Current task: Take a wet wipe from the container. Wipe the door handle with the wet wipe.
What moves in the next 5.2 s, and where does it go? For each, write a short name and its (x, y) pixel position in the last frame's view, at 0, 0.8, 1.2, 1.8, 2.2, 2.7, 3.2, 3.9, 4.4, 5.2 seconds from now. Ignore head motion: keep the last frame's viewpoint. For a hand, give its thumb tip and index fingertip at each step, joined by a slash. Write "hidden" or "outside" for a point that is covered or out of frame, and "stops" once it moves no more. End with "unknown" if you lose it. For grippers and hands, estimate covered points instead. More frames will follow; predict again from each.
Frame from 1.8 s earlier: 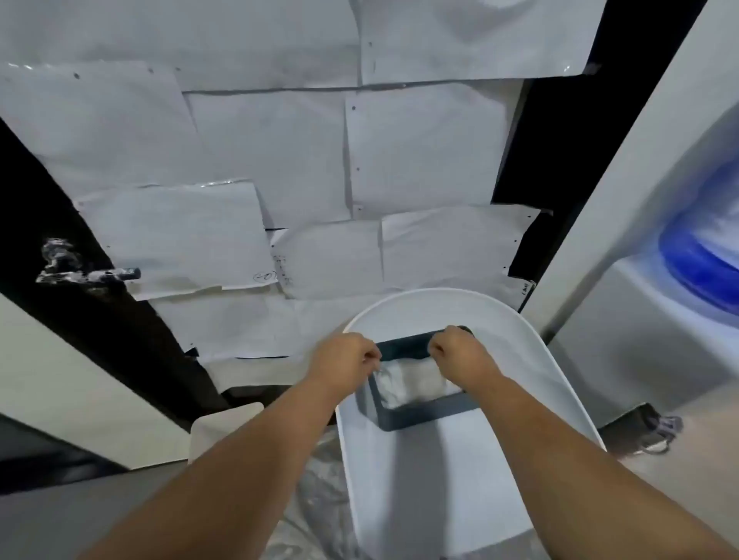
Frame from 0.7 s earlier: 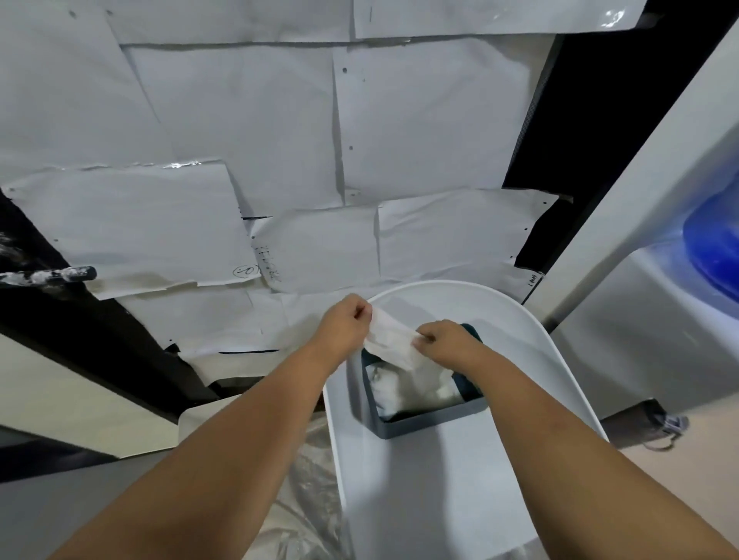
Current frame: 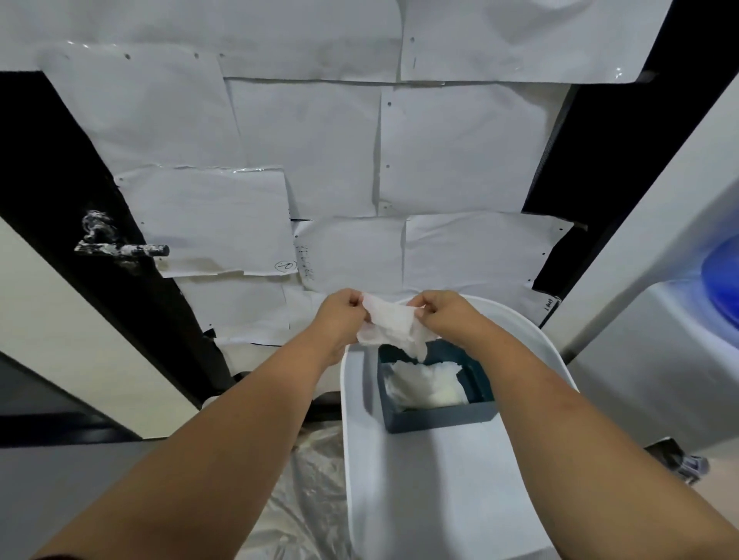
white wet wipe: (394, 324) (289, 333) (186, 299) (151, 295) (154, 292) (134, 288) (139, 246) (141, 256) (147, 258) (141, 253)
left hand: (359, 317)/(371, 308) (233, 274)/(253, 287) (127, 287)/(140, 273) (116, 277)/(113, 287) (126, 266)/(143, 283) (108, 258)/(132, 276) (37, 223)/(53, 213) (26, 229)/outside (24, 229)/outside outside
right hand: (419, 310)/(408, 314) (311, 309)/(304, 293) (233, 287)/(226, 273) (197, 280)/(184, 287) (160, 269)/(174, 283) (126, 277)/(134, 274) (142, 240)/(163, 234) (157, 252)/(159, 254) (174, 262)/(163, 263) (174, 260)/(150, 263)

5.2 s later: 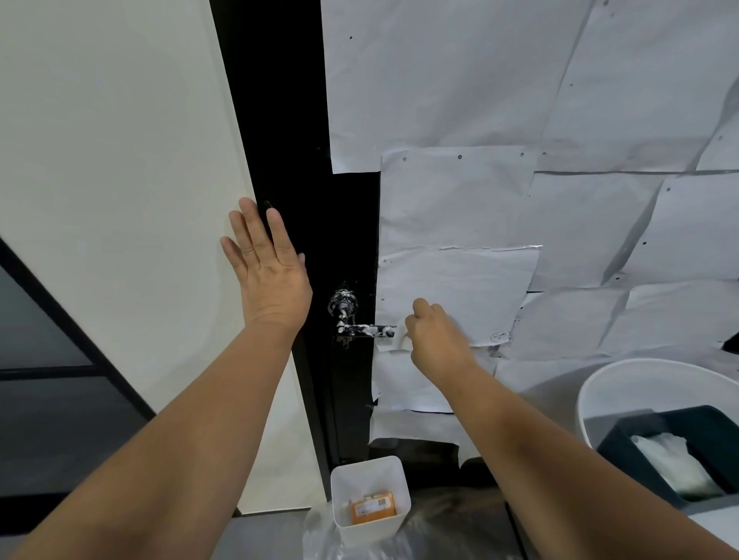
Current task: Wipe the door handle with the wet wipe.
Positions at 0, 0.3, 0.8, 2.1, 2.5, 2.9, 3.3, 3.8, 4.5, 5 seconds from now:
white wet wipe: (402, 333) (399, 335) (402, 334) (397, 334) (397, 334) (398, 333) (416, 332) (405, 324) (380, 335) (376, 331)
right hand: (433, 338)/(422, 343) (428, 336)/(423, 344) (426, 336)/(423, 342) (432, 341)/(418, 346) (431, 340)/(421, 348) (430, 342)/(414, 347) (425, 326)/(422, 338) (421, 322)/(420, 329) (408, 337)/(399, 337) (407, 335)/(392, 332)

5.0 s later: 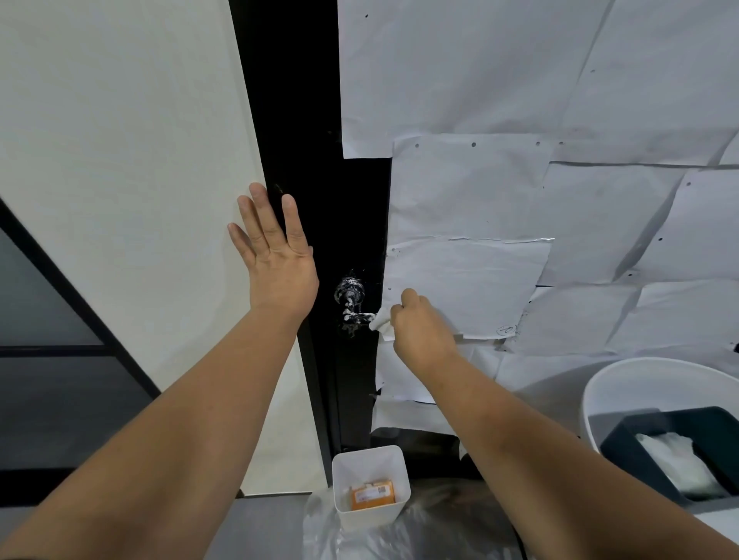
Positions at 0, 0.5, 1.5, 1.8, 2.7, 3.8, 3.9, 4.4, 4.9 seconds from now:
white wet wipe: (382, 320) (378, 317) (377, 318) (372, 318) (360, 320) (381, 322) (366, 320) (362, 318) (353, 330)
left hand: (300, 246)/(274, 193) (299, 249)/(275, 192) (296, 249)/(276, 191) (296, 254)/(277, 192) (294, 254)/(278, 192) (294, 256)/(279, 193) (293, 256)/(279, 192) (291, 258)/(288, 190) (292, 258)/(297, 192)
right hand: (413, 325)/(398, 321) (406, 320)/(395, 319) (394, 319)/(395, 325) (402, 325)/(388, 314) (384, 323)/(378, 324) (402, 322)/(391, 314) (390, 323)/(372, 319) (386, 326)/(380, 326) (380, 337)/(359, 337)

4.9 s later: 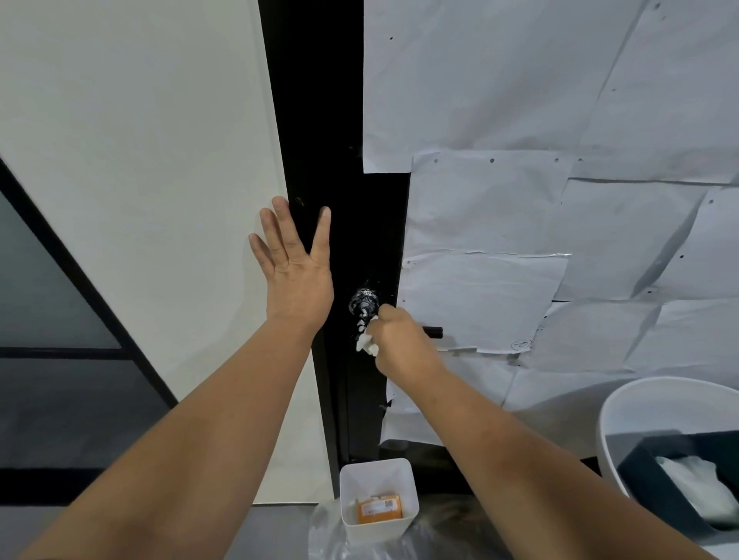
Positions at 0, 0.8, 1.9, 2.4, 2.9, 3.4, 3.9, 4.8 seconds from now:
white wet wipe: (367, 342) (385, 325) (364, 331) (355, 333) (355, 320) (358, 311) (357, 307) (354, 319)
right hand: (393, 349)/(372, 349) (412, 335)/(399, 330) (387, 334)/(370, 323) (373, 324)/(359, 322) (377, 326)/(355, 319) (377, 318)/(358, 309) (374, 325)/(356, 307) (372, 325)/(358, 311)

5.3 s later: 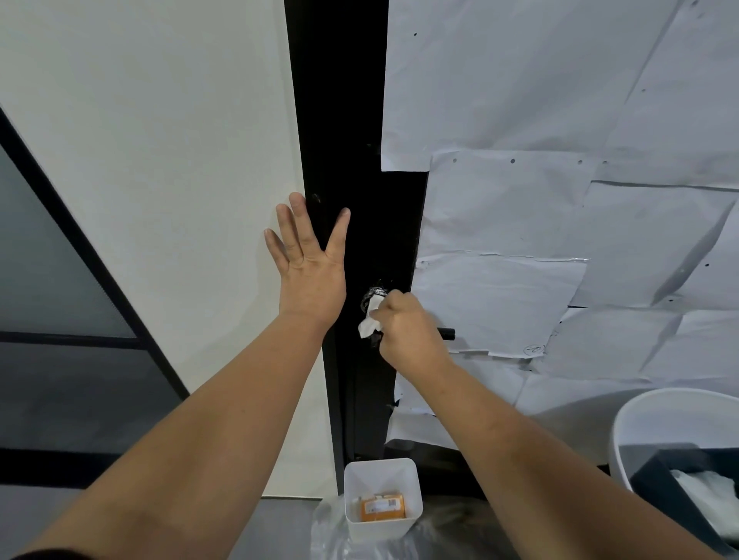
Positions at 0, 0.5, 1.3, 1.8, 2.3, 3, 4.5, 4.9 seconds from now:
white wet wipe: (371, 319) (373, 307) (379, 328) (374, 318) (365, 323) (390, 323) (366, 308) (371, 310)
right hand: (398, 336)/(375, 325) (389, 318)/(377, 307) (397, 318)/(381, 306) (390, 324)/(389, 326) (384, 327)/(368, 323) (421, 346)/(404, 337) (381, 324)/(373, 318) (390, 326)/(376, 310)

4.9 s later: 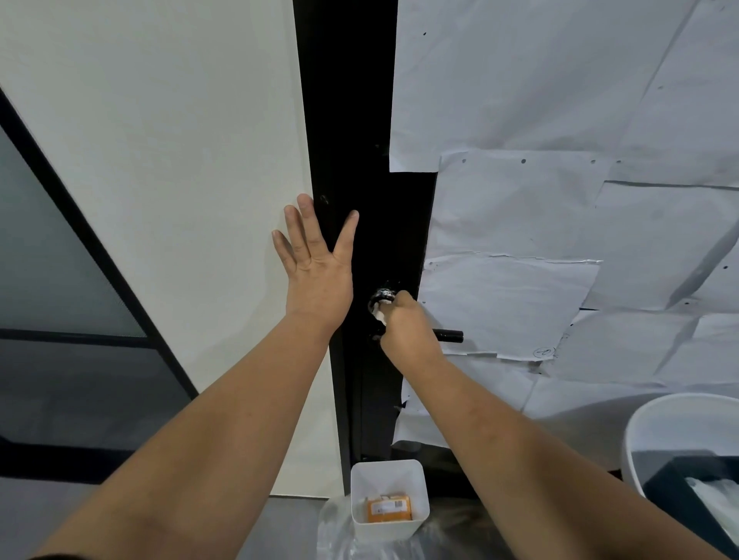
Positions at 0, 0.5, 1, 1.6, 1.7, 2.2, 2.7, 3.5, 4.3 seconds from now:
white wet wipe: (379, 312) (381, 312) (382, 316) (402, 322) (393, 321) (432, 327) (387, 324) (377, 318) (384, 320)
right hand: (398, 327)/(384, 311) (399, 323)/(383, 309) (396, 325)/(386, 321) (430, 344)/(412, 327) (418, 346)/(401, 332) (464, 367)/(443, 341) (416, 355)/(395, 334) (394, 325)/(380, 314) (399, 332)/(392, 327)

